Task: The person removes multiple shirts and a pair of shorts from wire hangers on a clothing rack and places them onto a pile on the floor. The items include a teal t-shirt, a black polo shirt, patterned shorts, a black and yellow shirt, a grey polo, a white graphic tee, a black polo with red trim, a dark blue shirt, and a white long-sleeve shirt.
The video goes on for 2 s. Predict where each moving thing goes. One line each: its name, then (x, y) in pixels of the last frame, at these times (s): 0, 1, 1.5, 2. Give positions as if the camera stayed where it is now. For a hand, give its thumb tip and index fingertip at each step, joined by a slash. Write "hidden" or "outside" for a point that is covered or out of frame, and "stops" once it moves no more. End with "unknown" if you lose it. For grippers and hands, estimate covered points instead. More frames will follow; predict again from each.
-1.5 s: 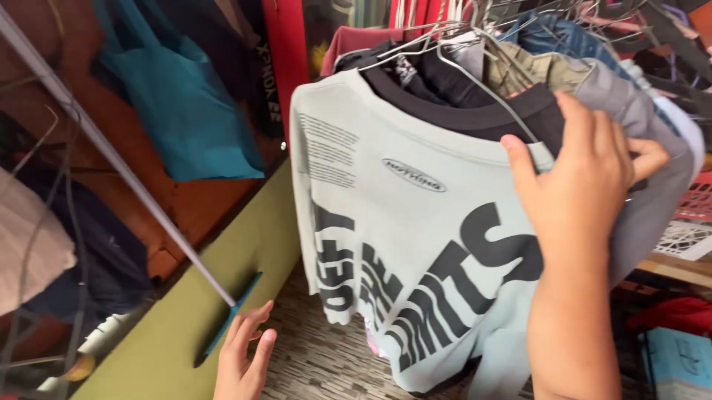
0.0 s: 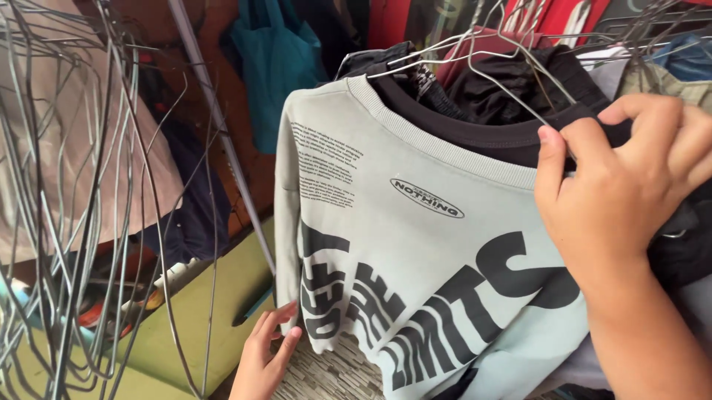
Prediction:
light grey graphic long-sleeve shirt: (428, 244) (455, 392) outside outside
wire hanger: (471, 61) (492, 321) outside hidden
left hand: (297, 329)/(298, 305) (354, 334)/(338, 286) outside outside
right hand: (554, 124)/(572, 150) outside outside outside

